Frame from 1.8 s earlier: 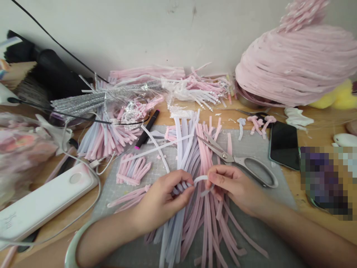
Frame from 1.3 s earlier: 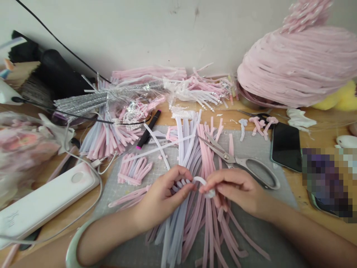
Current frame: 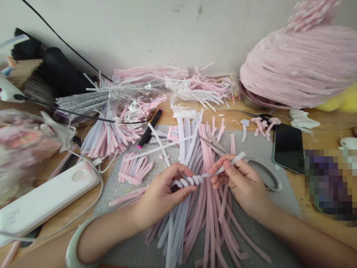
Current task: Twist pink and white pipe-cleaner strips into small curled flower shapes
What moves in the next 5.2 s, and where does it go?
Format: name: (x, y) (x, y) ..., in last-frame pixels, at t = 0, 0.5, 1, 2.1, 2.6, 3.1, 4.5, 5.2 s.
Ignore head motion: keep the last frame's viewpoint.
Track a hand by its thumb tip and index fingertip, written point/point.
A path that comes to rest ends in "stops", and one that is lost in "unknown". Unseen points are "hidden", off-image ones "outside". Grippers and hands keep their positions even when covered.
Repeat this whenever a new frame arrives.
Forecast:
coiled bluish-white pipe cleaner: (195, 180) (195, 181) (194, 184) (188, 179) (189, 181) (189, 178) (188, 181) (189, 184)
left hand: (194, 186)/(191, 178) (194, 186)/(193, 178) (198, 190)/(198, 181) (197, 184)/(196, 182) (198, 186)/(196, 186) (199, 182)/(195, 180) (191, 184)/(195, 181) (198, 192)/(203, 180)
right hand: (226, 162)/(218, 167) (225, 166)/(214, 165) (225, 175)/(218, 173) (203, 193)/(199, 199) (210, 181)/(201, 183) (208, 180)/(199, 182) (213, 187)/(207, 192) (206, 188)/(202, 191)

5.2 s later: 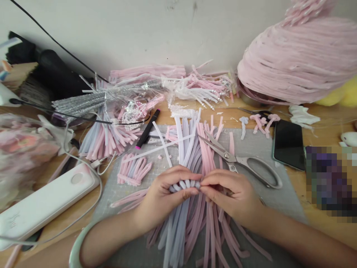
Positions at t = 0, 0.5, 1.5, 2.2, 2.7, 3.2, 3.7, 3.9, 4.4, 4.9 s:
coiled bluish-white pipe cleaner: (187, 184) (191, 184) (194, 180) (199, 187) (201, 194) (201, 191) (204, 193) (207, 196) (208, 198) (207, 211)
left hand: (197, 191)/(201, 179) (196, 189)/(197, 184) (186, 181)/(181, 176) (195, 193)/(192, 191) (199, 197)/(198, 199) (195, 189)/(193, 201) (191, 197)/(192, 199) (190, 203)/(189, 207) (196, 205)/(196, 211) (195, 214)/(193, 230)
right hand: (204, 187)/(200, 191) (208, 185)/(201, 190) (206, 186)/(202, 188) (209, 192)/(203, 190) (204, 195)/(196, 193) (198, 200)/(196, 192) (202, 200)/(198, 197) (206, 204)/(204, 202) (207, 204)/(206, 205) (205, 224)/(202, 217)

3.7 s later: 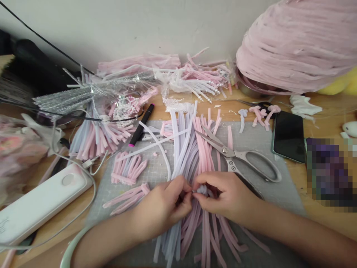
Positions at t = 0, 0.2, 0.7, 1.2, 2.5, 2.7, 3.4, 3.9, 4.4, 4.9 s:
coiled bluish-white pipe cleaner: (201, 191) (204, 193) (205, 195) (205, 209) (196, 182) (199, 185) (203, 183) (206, 184) (196, 185) (193, 187)
left hand: (188, 195)/(189, 197) (187, 201)/(186, 205) (193, 204)/(193, 209) (192, 212)/(191, 229) (195, 187)/(198, 187) (196, 188)/(192, 200) (195, 189)/(188, 204) (191, 191)/(189, 209) (191, 190)/(190, 194) (192, 187)/(195, 192)
right hand: (199, 198)/(195, 195) (204, 201)/(202, 200) (204, 202)/(203, 202) (203, 222)/(199, 216) (200, 190)/(192, 179) (198, 192)/(194, 183) (197, 190)/(192, 185) (200, 190)/(198, 187) (199, 189)/(196, 181) (195, 194)/(192, 187)

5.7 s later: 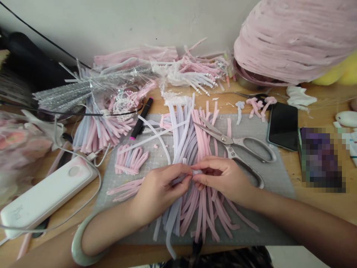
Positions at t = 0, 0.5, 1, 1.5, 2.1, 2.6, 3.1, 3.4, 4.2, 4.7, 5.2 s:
coiled bluish-white pipe cleaner: (195, 173) (193, 173) (192, 171) (192, 179) (193, 176) (194, 174) (190, 183) (194, 166) (195, 170) (193, 176) (196, 186)
left hand: (188, 178)/(191, 179) (188, 174)/(188, 175) (178, 184)/(195, 179) (191, 180)/(191, 190) (186, 179)/(190, 184) (188, 179)/(192, 175) (190, 178)/(186, 194) (185, 168)/(183, 180) (196, 178)/(196, 177) (202, 184)/(196, 178) (197, 193)/(195, 186)
right hand: (194, 178)/(189, 171) (195, 180)/(187, 172) (196, 172)/(190, 173) (200, 179)/(191, 180) (196, 177)/(191, 179) (197, 174)/(192, 176) (198, 183)/(189, 180) (205, 169)/(197, 160) (205, 171)/(202, 170) (200, 170)/(196, 169) (195, 174)/(197, 181)

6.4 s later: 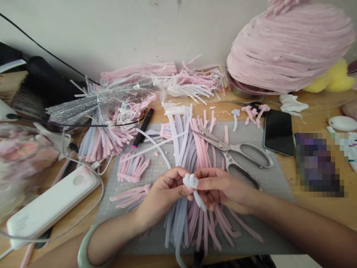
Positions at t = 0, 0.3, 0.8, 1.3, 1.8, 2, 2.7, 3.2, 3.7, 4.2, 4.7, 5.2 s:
coiled bluish-white pipe cleaner: (191, 182) (191, 181) (187, 184) (186, 179) (187, 175) (189, 176) (189, 181) (188, 183) (190, 182) (191, 180) (191, 181) (195, 183)
left hand: (194, 187)/(191, 184) (196, 190)/(194, 188) (196, 191)/(192, 182) (194, 187)/(194, 172) (190, 176)/(191, 168) (189, 173)/(190, 172) (191, 177)/(194, 177) (191, 181)/(192, 182) (188, 179)/(189, 182) (190, 181)/(193, 184) (184, 180)/(193, 179) (189, 188)/(193, 194)
right hand: (193, 184)/(193, 187) (194, 181)/(198, 195) (194, 181)/(199, 196) (195, 186)/(197, 191) (198, 188)/(192, 184) (199, 184)/(193, 184) (200, 185)/(195, 183) (199, 185)/(194, 187) (199, 185)/(193, 185) (202, 176)/(196, 179) (197, 183)/(192, 183) (194, 187)/(193, 190)

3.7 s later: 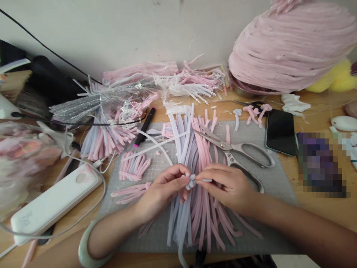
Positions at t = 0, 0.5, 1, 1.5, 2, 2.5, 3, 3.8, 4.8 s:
coiled bluish-white pipe cleaner: (191, 181) (193, 179) (193, 179) (196, 182) (197, 185) (193, 186) (195, 194) (194, 191) (193, 183)
left hand: (190, 178)/(191, 180) (192, 180)/(194, 183) (186, 179)/(194, 178) (190, 187)/(194, 193) (191, 183)/(191, 189) (194, 181)/(191, 192) (191, 195)/(198, 198) (188, 192)/(196, 192) (192, 185)/(191, 186)
right hand: (201, 184)/(195, 183) (204, 175)/(197, 178) (199, 182)/(193, 182) (196, 185)/(194, 189) (196, 187)/(194, 190) (196, 187)/(193, 192) (195, 194)/(195, 197) (197, 186)/(195, 190) (197, 182)/(192, 184)

